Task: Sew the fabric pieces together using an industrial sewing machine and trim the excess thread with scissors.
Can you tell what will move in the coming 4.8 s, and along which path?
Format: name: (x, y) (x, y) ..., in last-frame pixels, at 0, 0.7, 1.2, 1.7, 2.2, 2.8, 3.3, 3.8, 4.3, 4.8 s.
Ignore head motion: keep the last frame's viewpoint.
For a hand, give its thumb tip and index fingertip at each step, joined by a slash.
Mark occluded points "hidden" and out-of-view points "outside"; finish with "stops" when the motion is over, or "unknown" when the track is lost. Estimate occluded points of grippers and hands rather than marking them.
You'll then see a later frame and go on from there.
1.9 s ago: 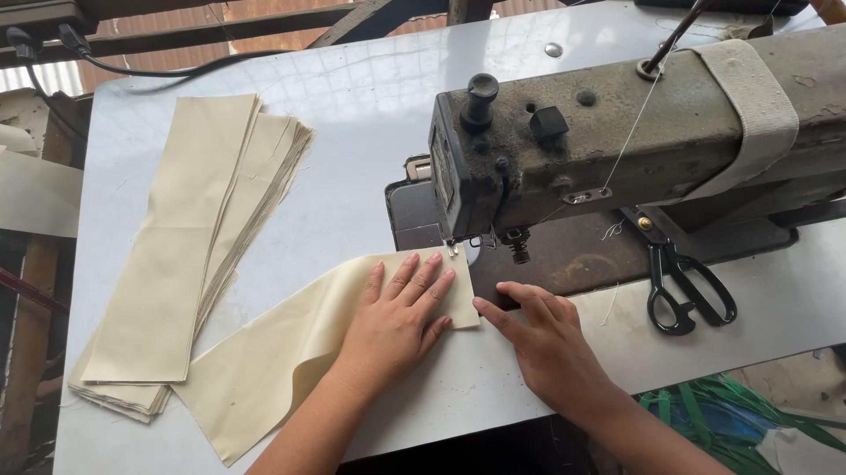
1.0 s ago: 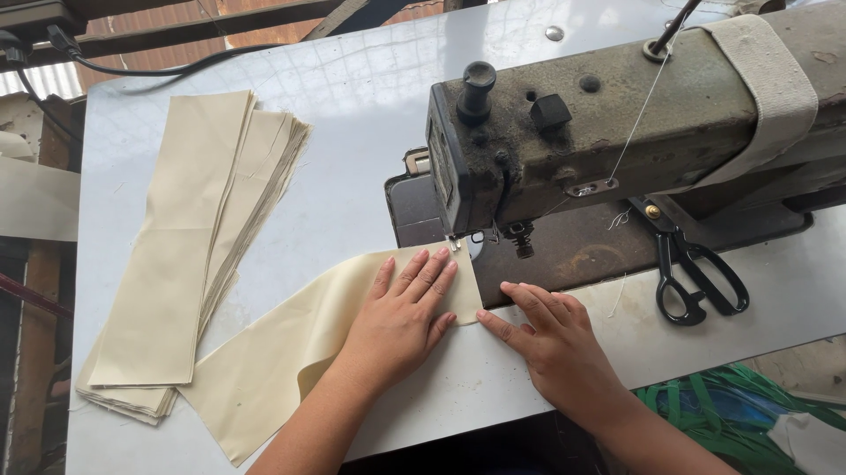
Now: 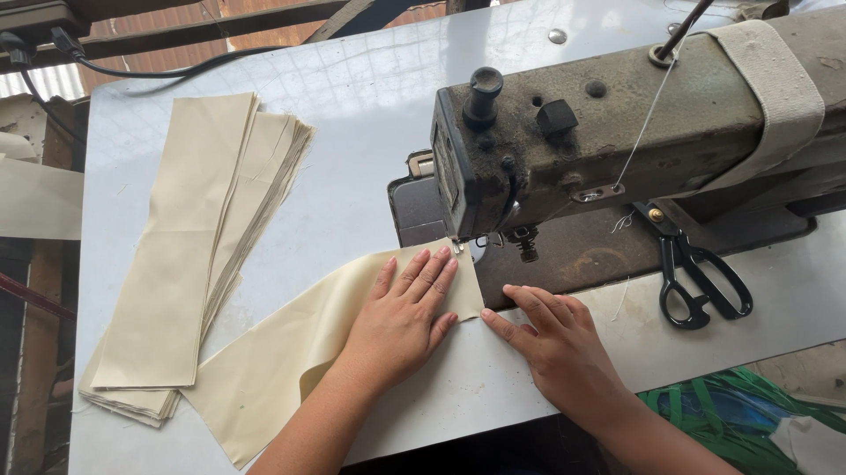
cream two-layer sewn fabric strip: (321, 327) (318, 305) (317, 297) (320, 299) (327, 284) (310, 239) (324, 222) (329, 230) (330, 228) (350, 224)
left hand: (455, 316)/(453, 261) (442, 315)/(450, 262) (435, 315)/(460, 284) (431, 326)/(457, 292) (432, 319)/(454, 284) (283, 262)/(301, 232) (194, 367)/(193, 357) (254, 352)/(252, 346) (298, 319)/(304, 320) (357, 320)/(335, 331)
right hand: (533, 330)/(486, 314) (522, 324)/(475, 299) (525, 307)/(477, 291) (522, 315)/(480, 294) (530, 317)/(493, 298) (526, 324)/(496, 300) (300, 344)/(296, 327) (309, 323)/(318, 329) (310, 326)/(305, 328) (345, 306)/(349, 318)

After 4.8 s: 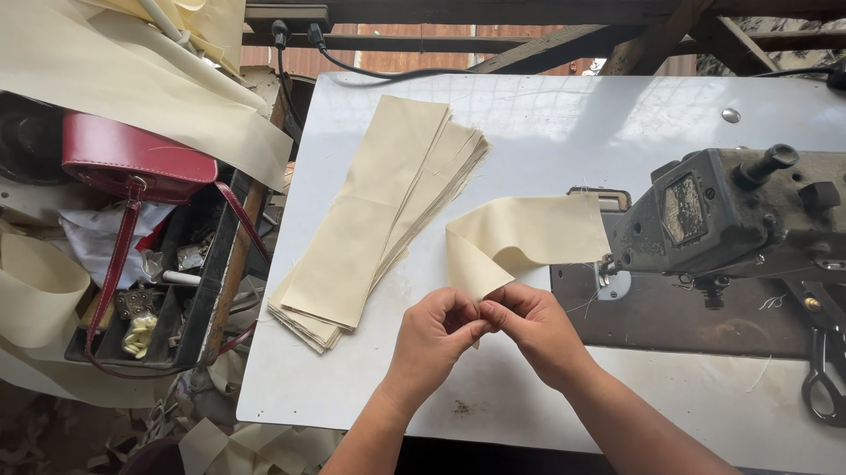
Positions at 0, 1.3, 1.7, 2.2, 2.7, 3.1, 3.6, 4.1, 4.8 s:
cream two-layer sewn fabric strip: (509, 231) (515, 241) (514, 243) (517, 247) (508, 253) (498, 250) (502, 246) (514, 249) (513, 277)
left hand: (491, 324)/(470, 328) (483, 305)/(471, 305) (492, 313)/(482, 314) (489, 316)/(478, 318) (493, 323)/(482, 309) (467, 312)/(466, 314) (483, 321)/(465, 295) (501, 334)/(477, 298) (417, 299)/(395, 270)
right hand: (481, 307)/(478, 320) (476, 334)/(473, 329) (484, 322)/(481, 330) (496, 329)/(491, 339) (483, 331)/(502, 347) (487, 319)/(485, 309) (490, 315)/(491, 310) (495, 313)/(484, 317) (601, 276)/(595, 278)

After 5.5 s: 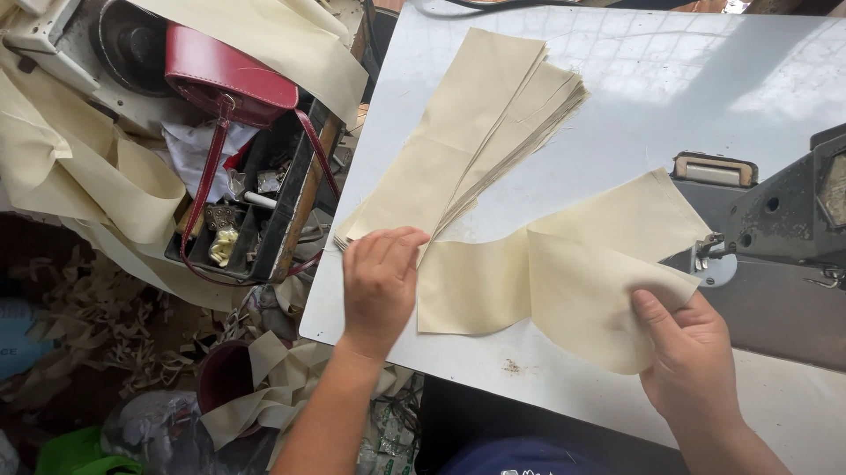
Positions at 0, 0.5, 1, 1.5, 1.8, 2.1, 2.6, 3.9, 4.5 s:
cream two-layer sewn fabric strip: (562, 270) (551, 258) (550, 261) (558, 258) (572, 245) (569, 247) (573, 246) (500, 235) (495, 237)
cream fabric strip: (449, 142) (452, 147) (459, 147) (462, 146) (463, 141) (463, 141) (459, 140) outside (493, 113)
cream fabric strip: hidden hidden hidden hidden hidden hidden (481, 183) (579, 213) (585, 239)
left hand: (411, 251)/(427, 239) (408, 259)/(410, 260) (417, 264)/(418, 264) (413, 251)/(422, 238) (397, 229)/(405, 207) (397, 236)/(408, 211) (374, 213)/(389, 185) outside (310, 70)/(324, 37)
right hand: (643, 294)/(632, 265) (544, 285)/(531, 284) (527, 278)/(533, 239) (549, 259)/(557, 218) (436, 288)/(453, 289) (415, 284)/(416, 269) (445, 251)/(446, 252) (747, 330)/(739, 328) (737, 346)/(729, 349)

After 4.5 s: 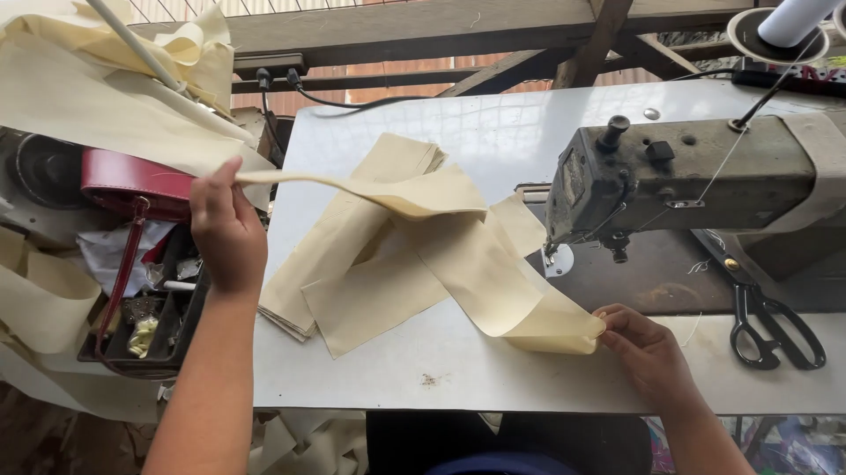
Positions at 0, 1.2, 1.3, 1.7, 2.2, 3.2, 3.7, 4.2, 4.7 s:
cream two-layer sewn fabric strip: (410, 288) (551, 277) (548, 275) (526, 283) (491, 280) (471, 274) (479, 276) (498, 305) (506, 330)
cream fabric strip: (377, 193) (345, 259) (341, 266) stops
cream fabric strip: (478, 274) (494, 274) (498, 274) (480, 296) (438, 366) (405, 379) (440, 390) (516, 462) outside
right hand: (602, 331)/(597, 335) (578, 354)/(574, 358) (555, 359)/(552, 361) (598, 352)/(583, 339) (624, 362)/(624, 359) (513, 454)/(525, 402) (608, 440)/(609, 424) (626, 434)/(614, 386) (680, 409)/(617, 360)

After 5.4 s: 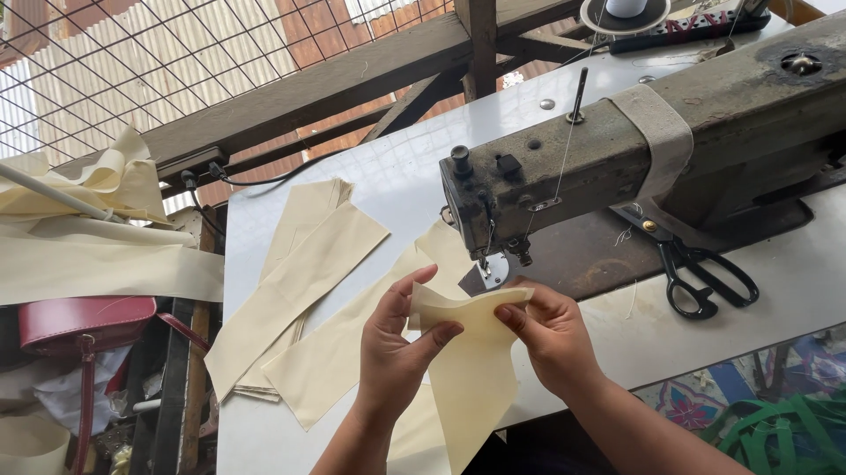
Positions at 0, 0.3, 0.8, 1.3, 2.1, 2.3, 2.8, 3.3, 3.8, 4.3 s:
cream two-layer sewn fabric strip: (403, 270) (405, 270) (393, 285) (379, 310) (390, 315) (391, 314) (394, 310) (391, 321) (412, 285) (415, 321)
cream fabric strip: (469, 396) (466, 382) (468, 384) (492, 343) (540, 338) (540, 336) (551, 315) (558, 322) (489, 340) (439, 385)
left hand: (458, 323)/(436, 276) (440, 305)/(435, 298) (488, 326)/(481, 290) (507, 351)/(488, 278) (549, 294)/(538, 264) (543, 294)/(535, 258) (538, 323)/(516, 300) (527, 312)/(514, 312) (448, 314)/(462, 302) (417, 350)/(429, 347)
right hand: (499, 308)/(492, 307) (493, 302)/(486, 284) (513, 290)/(521, 296) (552, 271)/(548, 283) (573, 254)/(564, 269) (569, 250)/(566, 263) (610, 258)/(617, 273) (640, 259)/(650, 276) (631, 294)/(625, 304) (530, 327)/(527, 332)

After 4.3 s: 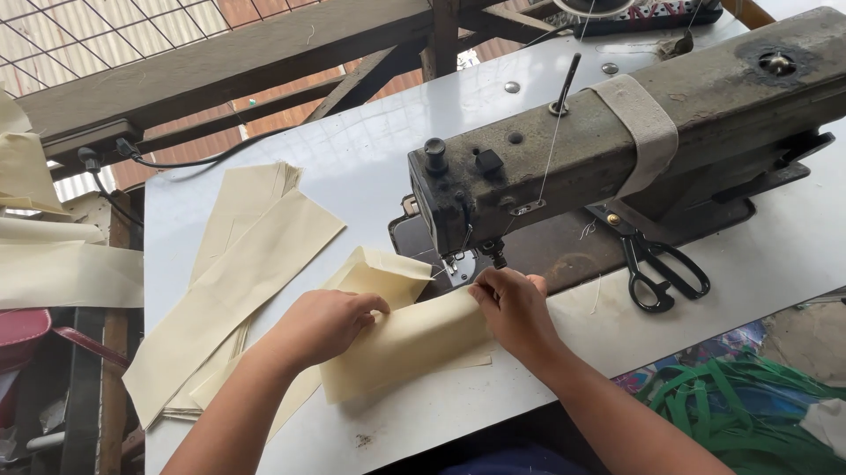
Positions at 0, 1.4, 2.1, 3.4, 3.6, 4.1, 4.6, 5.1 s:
cream two-layer sewn fabric strip: (364, 288) (334, 310) (338, 302) (336, 304) (336, 305) (339, 299) (326, 316) (327, 313)
cream fabric strip: (390, 350) (357, 343) (357, 337) (353, 333) (353, 334) (355, 328) (345, 338) (345, 336)
left hand: (367, 317)/(379, 313) (450, 351)/(458, 305) (448, 372)/(463, 323) (440, 374)/(469, 342) (436, 367)/(467, 340) (435, 371)/(471, 351) (440, 374)/(467, 337) (444, 365)/(465, 324)
right hand: (478, 290)/(475, 294) (485, 418)/(479, 362) (484, 416)/(480, 366) (495, 408)/(490, 369) (495, 410)/(488, 370) (498, 404)/(491, 368) (479, 328)/(471, 282) (477, 332)/(466, 289)

